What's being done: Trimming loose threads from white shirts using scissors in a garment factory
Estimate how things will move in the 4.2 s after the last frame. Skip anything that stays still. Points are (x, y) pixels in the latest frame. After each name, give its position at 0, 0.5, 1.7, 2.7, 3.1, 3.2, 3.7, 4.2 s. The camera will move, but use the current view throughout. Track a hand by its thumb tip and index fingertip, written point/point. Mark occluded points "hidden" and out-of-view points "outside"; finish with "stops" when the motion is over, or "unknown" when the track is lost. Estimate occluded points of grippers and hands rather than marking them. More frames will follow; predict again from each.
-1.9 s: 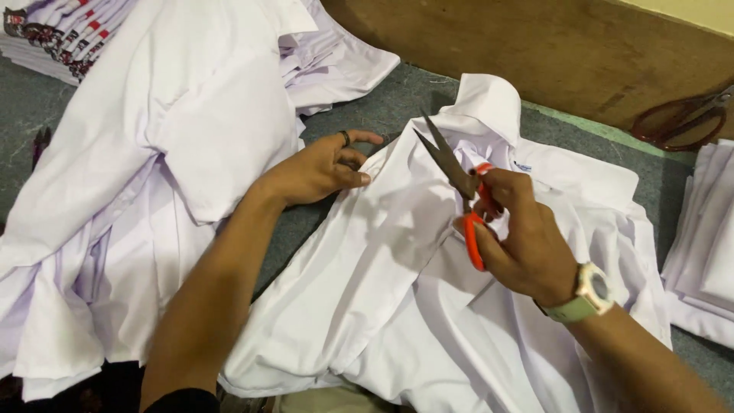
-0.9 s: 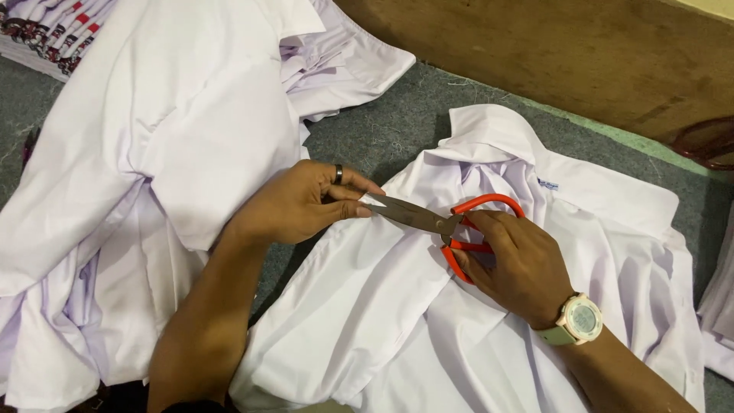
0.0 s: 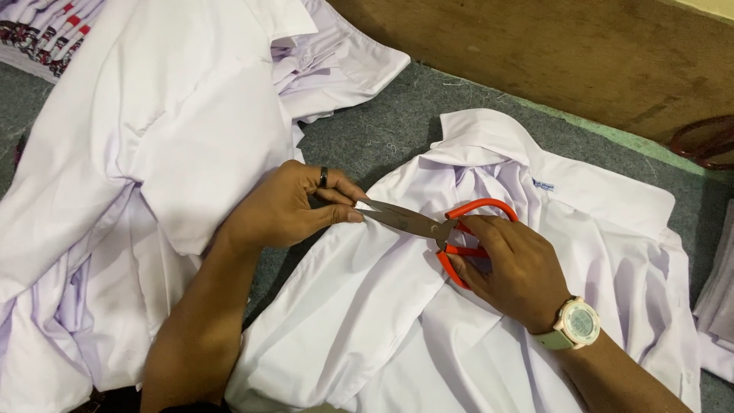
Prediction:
right hand: (453, 250)/(464, 219) (456, 253)/(467, 226) (457, 256)/(469, 231) stops

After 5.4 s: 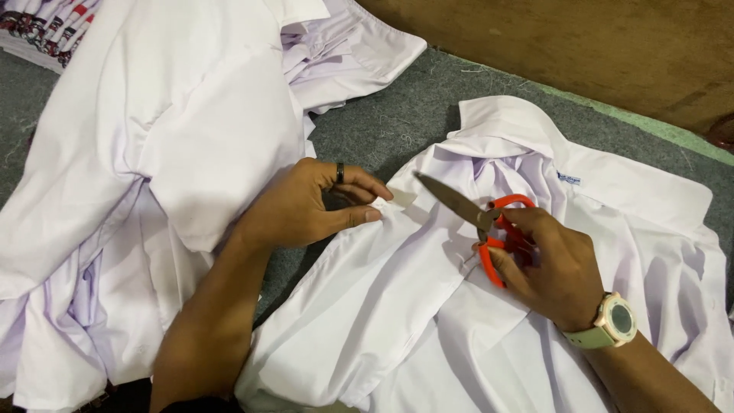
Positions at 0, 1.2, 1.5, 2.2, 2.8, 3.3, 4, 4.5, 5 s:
red-handled scissors: (484, 221) (465, 233) (464, 232) (462, 232) (461, 232) (464, 233) (494, 203) (501, 200) (517, 192)
white shirt: (464, 298) (467, 300) (466, 300) (465, 299) (462, 300) (463, 300) (474, 298) (474, 298) (484, 299)
left hand: (379, 216)/(389, 197) (371, 205)/(383, 175) (371, 207)/(380, 171) (371, 209)/(389, 161) (373, 214)/(386, 144) (374, 216)/(389, 143) (352, 148)/(342, 112) (330, 132)/(340, 117) (303, 281)/(291, 275)
right hand: (490, 249)/(514, 216) (473, 256)/(493, 228) (471, 254)/(495, 229) (469, 251)/(494, 229) (469, 252)/(494, 231) (471, 250)/(499, 230) (498, 231)/(523, 201) (501, 224)/(528, 201) (513, 217)/(552, 190)

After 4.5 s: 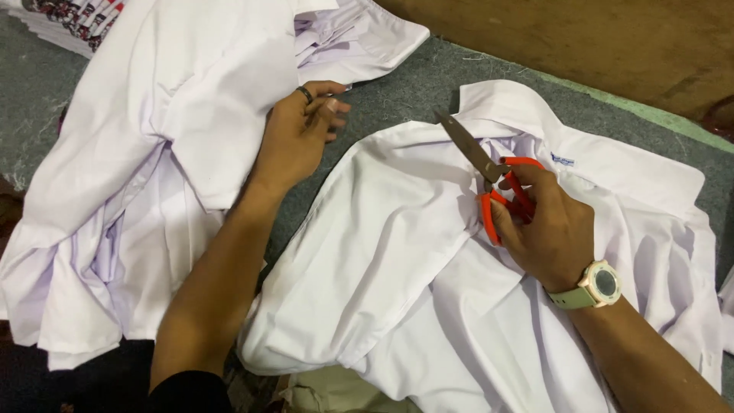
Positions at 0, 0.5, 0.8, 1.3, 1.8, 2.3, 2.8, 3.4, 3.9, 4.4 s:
red-handled scissors: (493, 174) (510, 170) (596, 143) (681, 170) (455, 237) (443, 248) (447, 252) (441, 248) (437, 247) (427, 241)
white shirt: (470, 275) (477, 274) (505, 273) (538, 281) (534, 295) (527, 301) (524, 299) (521, 293) (513, 293) (510, 292)
left hand: (335, 108)/(345, 95) (306, 246)/(295, 242) (322, 259)/(321, 236) (373, 266)/(386, 248) (356, 236)/(361, 236) (344, 223)/(349, 222) (357, 241)/(365, 223) (349, 229)/(350, 227) (342, 222)/(344, 225) (342, 223)/(348, 224)
right hand: (493, 197)/(518, 174) (506, 194)/(543, 169) (600, 170)/(632, 141) (616, 172)/(706, 140) (456, 259)/(479, 221) (455, 270)/(451, 224) (457, 276)/(455, 231) (453, 270)/(449, 230) (450, 268)/(445, 230) (441, 260)/(439, 225)

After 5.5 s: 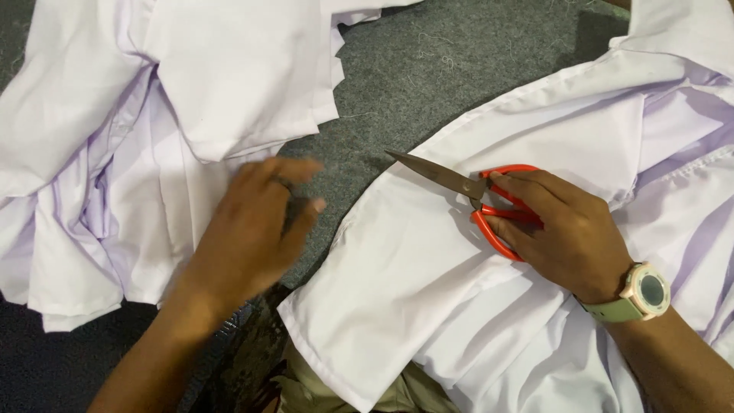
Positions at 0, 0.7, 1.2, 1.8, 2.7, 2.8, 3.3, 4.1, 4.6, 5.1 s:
red-handled scissors: (476, 192) (453, 234) (448, 250) (447, 236) (445, 235) (445, 237) (430, 233) (422, 234) (428, 231) (463, 207)
white shirt: (562, 258) (562, 267) (572, 270) (563, 259) (570, 262) (569, 261) (566, 261) (561, 259) (557, 259) (554, 258)
left hand: (315, 209)/(316, 179) (343, 229)/(338, 233) (338, 223)/(343, 225) (342, 235)/(346, 229) (326, 215)/(329, 230) (326, 214)/(329, 234) (328, 218)/(335, 236) (340, 216)/(345, 228) (306, 206)/(317, 215) (328, 286)/(320, 258)
right hand: (494, 217)/(498, 180) (468, 241)/(467, 222) (465, 258)/(455, 228) (462, 260)/(458, 217) (458, 260)/(458, 217) (458, 260)/(459, 220) (451, 255)/(446, 221) (442, 257)/(438, 222) (449, 252)/(449, 221) (480, 235)/(482, 191)

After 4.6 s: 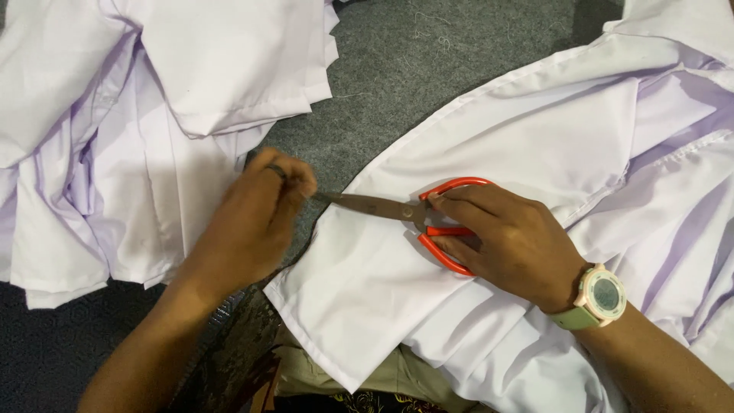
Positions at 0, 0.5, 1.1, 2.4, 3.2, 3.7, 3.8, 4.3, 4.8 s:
red-handled scissors: (417, 213) (454, 189) (489, 183) outside (726, 172) outside outside (580, 135) (574, 142)
white shirt: (545, 241) (543, 240) (544, 248) (565, 259) (512, 232) (510, 202) (523, 208) (529, 207) (528, 198)
left hand: (294, 186)/(306, 195) (316, 267)/(308, 239) (310, 245)/(297, 224) (378, 202)/(356, 166) outside unknown
right hand: (438, 235)/(439, 203) (470, 218)/(473, 173) (499, 214)/(510, 151) outside (702, 230)/outside outside outside (572, 173)/(619, 124) (569, 178)/(610, 130)

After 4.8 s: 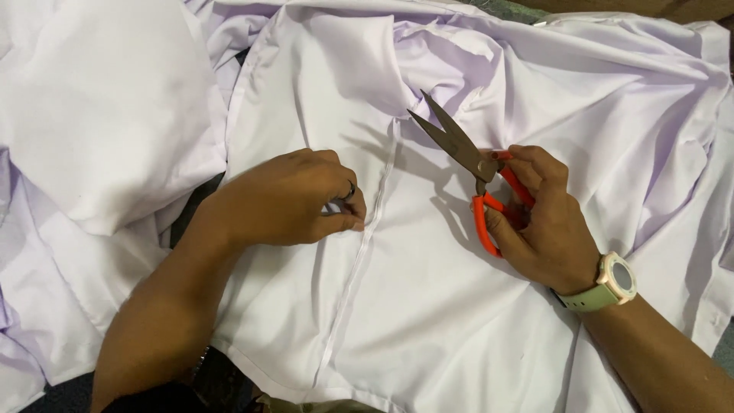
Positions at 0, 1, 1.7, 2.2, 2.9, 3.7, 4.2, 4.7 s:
red-handled scissors: (485, 171) (464, 239) (451, 233) (446, 231) (475, 197) (480, 194) (478, 195) (482, 297)
white shirt: (459, 224) (451, 222) (452, 221) (452, 225) (450, 232) (450, 237) (450, 240) (449, 248)
left hand: (355, 226)/(351, 226) (361, 186)/(354, 202) (363, 191)/(363, 199) (360, 194)/(364, 202) outside/(135, 412) (335, 306)/(368, 263) (339, 295)/(324, 303) (330, 289)/(295, 307)
right hand: (488, 205)/(513, 157) (496, 271)/(474, 222) (476, 259)/(455, 217) (474, 257)/(450, 208) (487, 227)/(494, 182) (489, 224)/(496, 182) (491, 225)/(494, 180) (508, 335)/(496, 274)

